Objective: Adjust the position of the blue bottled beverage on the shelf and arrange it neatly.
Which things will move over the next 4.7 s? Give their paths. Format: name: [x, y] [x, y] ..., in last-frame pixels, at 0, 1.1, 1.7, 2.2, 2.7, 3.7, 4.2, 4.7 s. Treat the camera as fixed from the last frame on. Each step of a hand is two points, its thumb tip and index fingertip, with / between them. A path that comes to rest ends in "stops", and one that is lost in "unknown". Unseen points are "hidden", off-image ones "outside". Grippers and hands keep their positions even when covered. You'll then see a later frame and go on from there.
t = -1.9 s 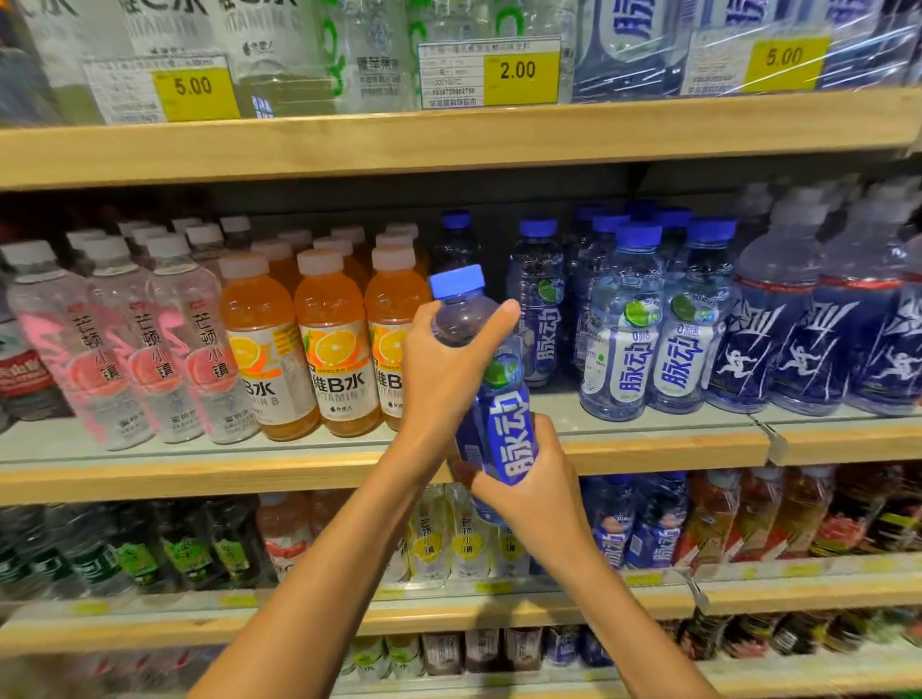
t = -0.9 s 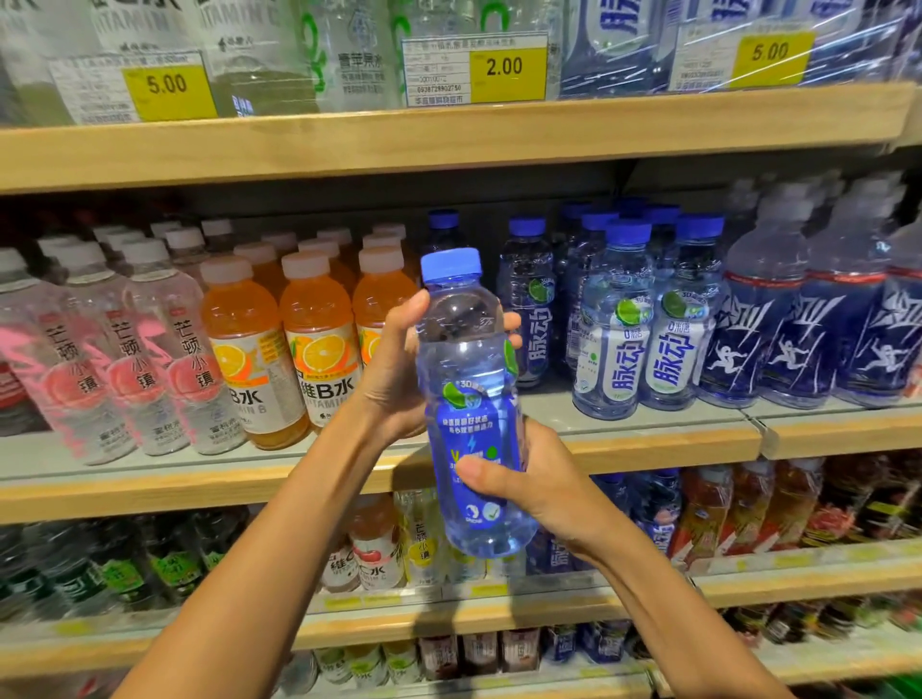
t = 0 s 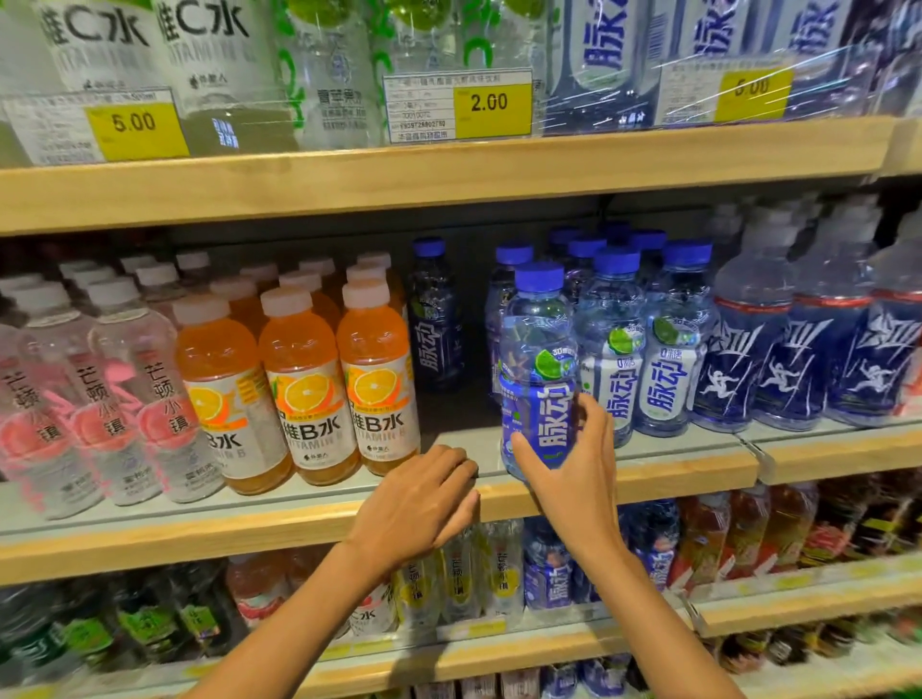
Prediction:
blue Mizone drink bottle: [539, 372] [524, 337] stops
blue Mizone drink bottle: [434, 314] [434, 314] [434, 314] [435, 307] [449, 357] [439, 434] [447, 436] [473, 440]
left hand: [479, 487]/[472, 471] [463, 493]/[460, 480] [400, 520]/[405, 480] [400, 520]/[405, 480] [400, 515]/[404, 479] [444, 361]/[443, 344] [450, 350]/[472, 342] [467, 340]/[477, 349]
right hand: [510, 433]/[568, 394] [523, 391]/[548, 387] [454, 396]/[462, 384] [427, 358]/[460, 334] [435, 414]/[474, 397] [405, 517]/[430, 443] [504, 472]/[428, 466] [472, 525]/[449, 482]

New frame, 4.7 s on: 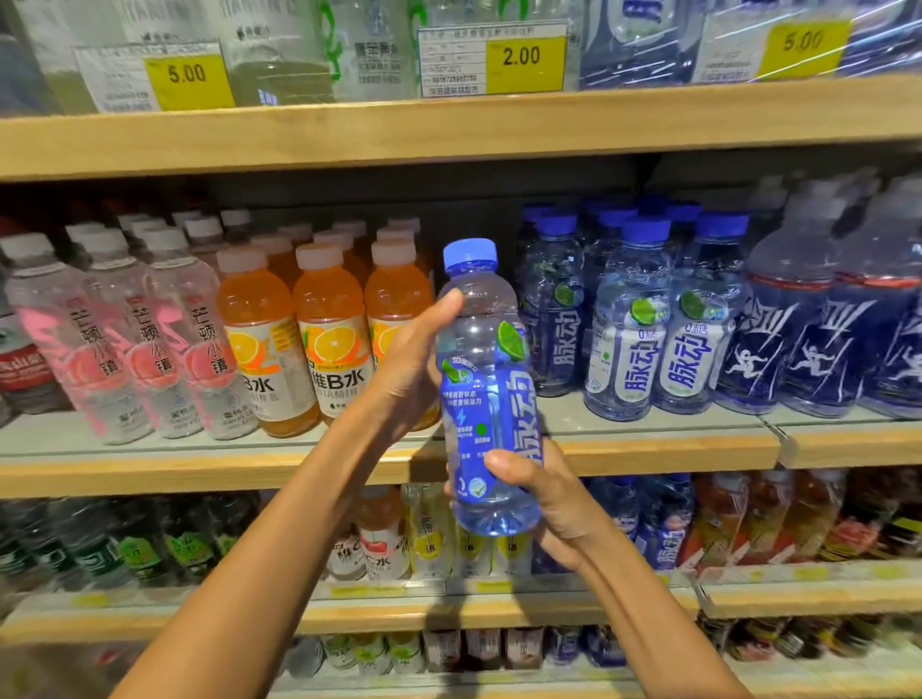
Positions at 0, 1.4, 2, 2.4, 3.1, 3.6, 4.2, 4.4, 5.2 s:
blue Mizone drink bottle: [486, 389] [495, 418] [572, 342] [568, 338] [561, 326] stops
orange vitamin B water bottle: [396, 320] [396, 320] [396, 320] [396, 320] [396, 320] [396, 320] [330, 338] [340, 351] [161, 436]
left hand: [486, 294]/[498, 310] [491, 315]/[527, 324] [499, 455]/[491, 433] [498, 456]/[491, 434] [497, 456]/[490, 433] [376, 454]/[376, 431] [340, 470]/[346, 435] [339, 467]/[344, 440] [359, 326]/[352, 319]
right hand: [480, 470]/[463, 433] [463, 473]/[472, 427] [522, 369]/[582, 346] [540, 412]/[602, 381] [557, 395]/[591, 370] [442, 395]/[459, 371] [367, 367]/[421, 350] [389, 374]/[424, 356] [294, 466]/[336, 413]

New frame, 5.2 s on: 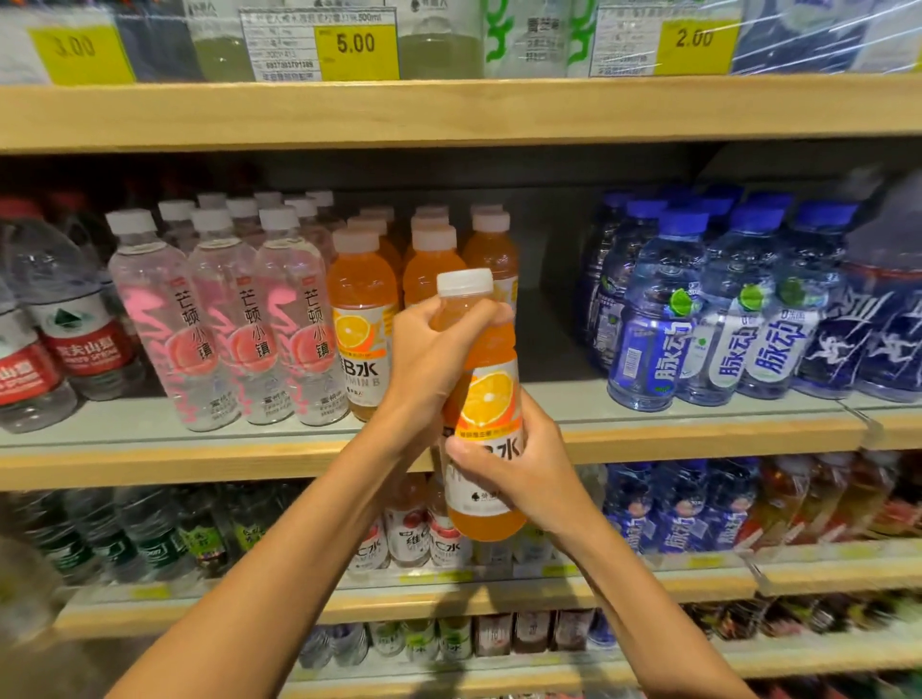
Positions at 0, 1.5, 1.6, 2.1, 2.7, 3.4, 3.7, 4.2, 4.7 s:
orange vitamin B water bottle: [480, 406] [503, 366] [502, 360] [518, 367] [531, 363] [556, 374] [575, 325] [576, 320] [562, 283]
left hand: [504, 308]/[496, 301] [507, 282]/[519, 275] [485, 269]/[521, 262] [493, 273]/[504, 293] [536, 286]/[527, 284] [505, 297]/[534, 320] [512, 399]/[508, 395] [523, 443]/[508, 423] [522, 443]/[509, 421]
right hand: [451, 448]/[463, 397] [535, 387]/[468, 400] [524, 393]/[450, 408] [490, 435]/[489, 401] [503, 428]/[522, 385] [521, 438]/[506, 406] [529, 371]/[554, 340] [541, 386]/[586, 347] [546, 346]/[569, 352]

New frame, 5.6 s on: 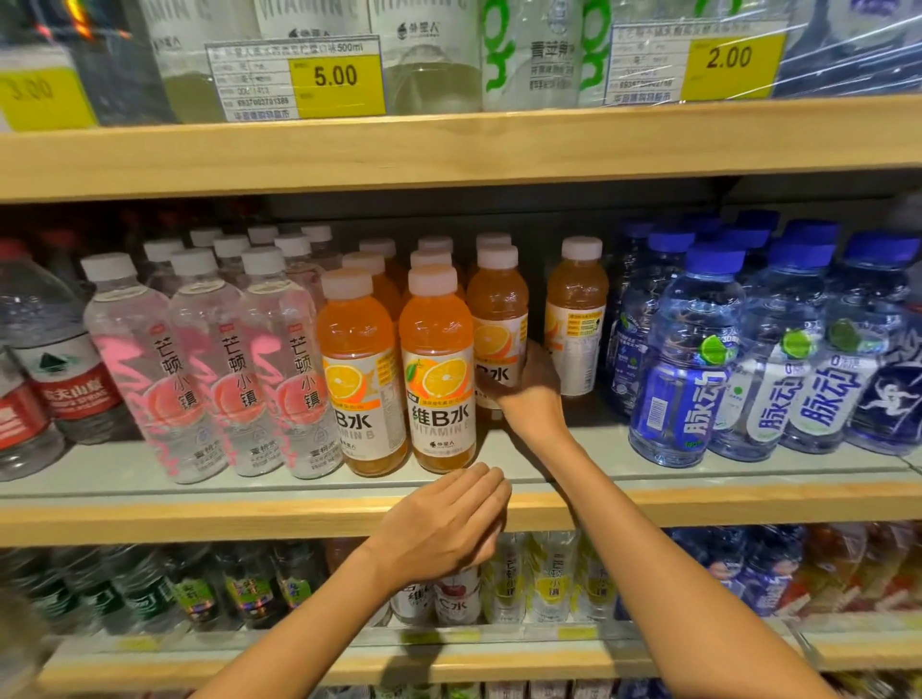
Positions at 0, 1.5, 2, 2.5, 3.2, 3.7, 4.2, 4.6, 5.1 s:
orange vitamin B water bottle: [498, 331] [540, 521] [565, 607] [558, 452] [542, 515] [556, 438] [544, 436] [546, 489] [584, 414]
left hand: [502, 517]/[506, 483] [551, 359]/[529, 340] [499, 350]/[562, 329] [535, 330]/[522, 317] [514, 319]/[571, 312] [506, 306]/[517, 313] [561, 325]/[530, 310] [524, 339]/[570, 322] [515, 389]/[536, 394]
right hand: [473, 380]/[495, 384] [474, 512]/[507, 426] [497, 545]/[440, 490] [490, 487]/[527, 445] [537, 504]/[444, 492] [517, 486]/[503, 456] [501, 491]/[529, 443] [527, 540]/[478, 474] [526, 467]/[555, 423]

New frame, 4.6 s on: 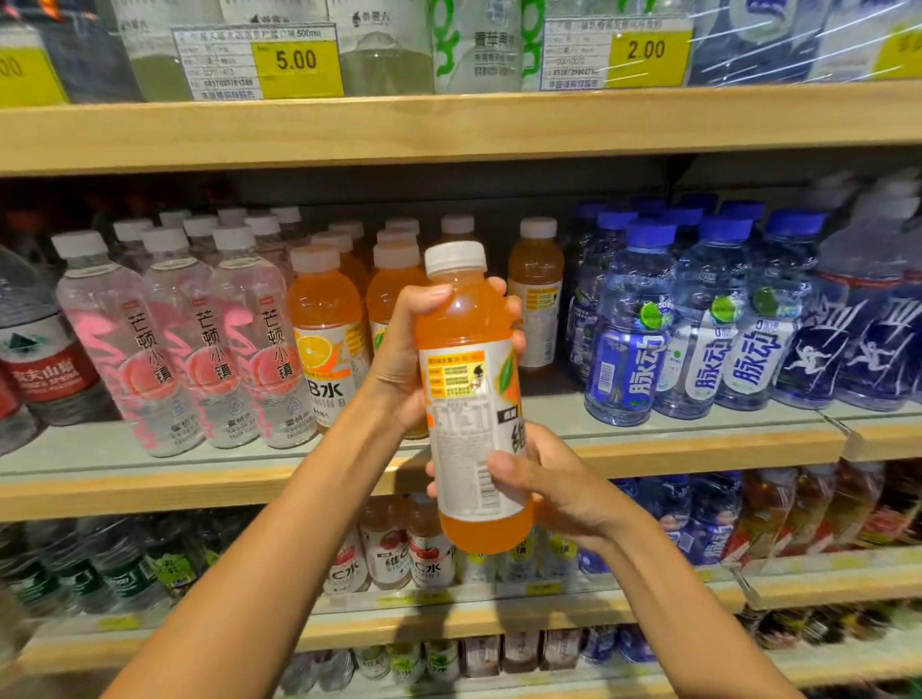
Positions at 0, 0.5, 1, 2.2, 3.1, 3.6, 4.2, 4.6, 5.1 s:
orange vitamin B water bottle: [473, 399] [525, 363] [540, 336] [533, 298] stops
orange vitamin B water bottle: [458, 233] [458, 233] [458, 233] [458, 233] [458, 278] [462, 327] [387, 431] [398, 420] hidden
left hand: [468, 295]/[515, 285] [474, 355]/[494, 359] [498, 466]/[492, 441] [453, 471]/[461, 443] [409, 484]/[415, 444] [408, 475]/[410, 439] [444, 308]/[449, 300] [476, 325]/[461, 304] [468, 311]/[514, 295]
right hand: [475, 469]/[440, 429] [485, 424]/[512, 386] [506, 388]/[554, 359] [535, 368]/[552, 360] [440, 327]/[477, 313] [447, 379]/[499, 366] [413, 486]/[442, 408] [428, 471]/[443, 412] [455, 467]/[412, 447]

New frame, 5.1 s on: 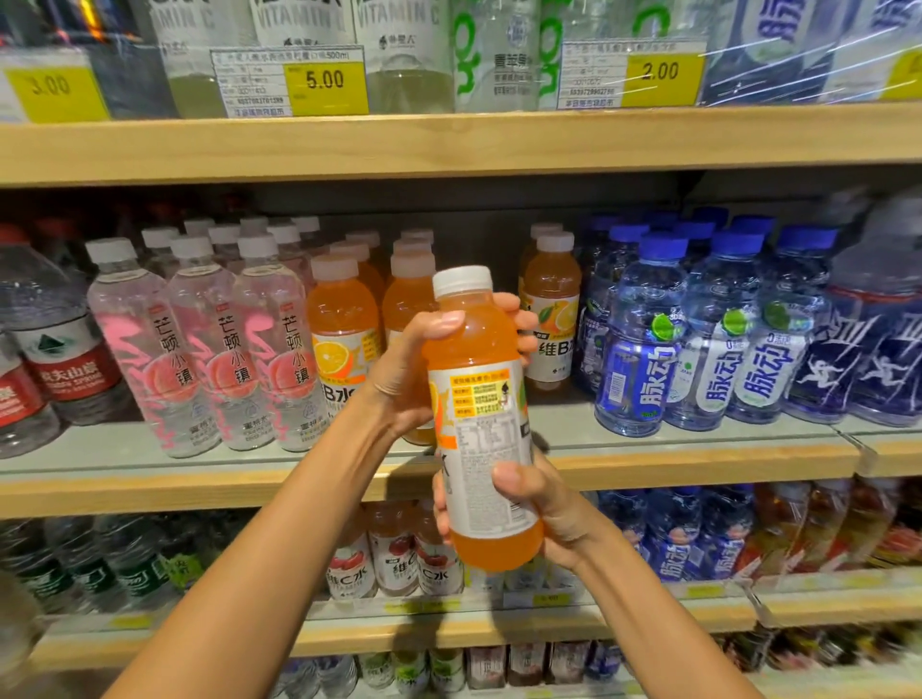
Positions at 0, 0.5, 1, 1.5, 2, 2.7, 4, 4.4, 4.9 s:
orange vitamin B water bottle: [481, 421] [493, 393] [471, 398] [496, 384] [497, 388] [528, 398] [565, 340] stops
orange vitamin B water bottle: [409, 307] [409, 307] [409, 307] [409, 307] [409, 307] [409, 307] [409, 307] [409, 307] [377, 359]
left hand: [485, 320]/[529, 306] [532, 318]/[490, 303] [473, 304]/[506, 287] [467, 303]/[471, 308] [521, 310]/[512, 306] [490, 325]/[517, 343] [484, 465]/[483, 445] [384, 480]/[387, 454] [384, 485]/[391, 448]
right hand: [470, 472]/[425, 452] [463, 460]/[497, 424] [494, 463]/[429, 443] [453, 457]/[482, 411] [475, 454]/[503, 387] [491, 465]/[519, 402] [556, 418]/[593, 395] [446, 401]/[480, 370] [391, 391]/[441, 367]

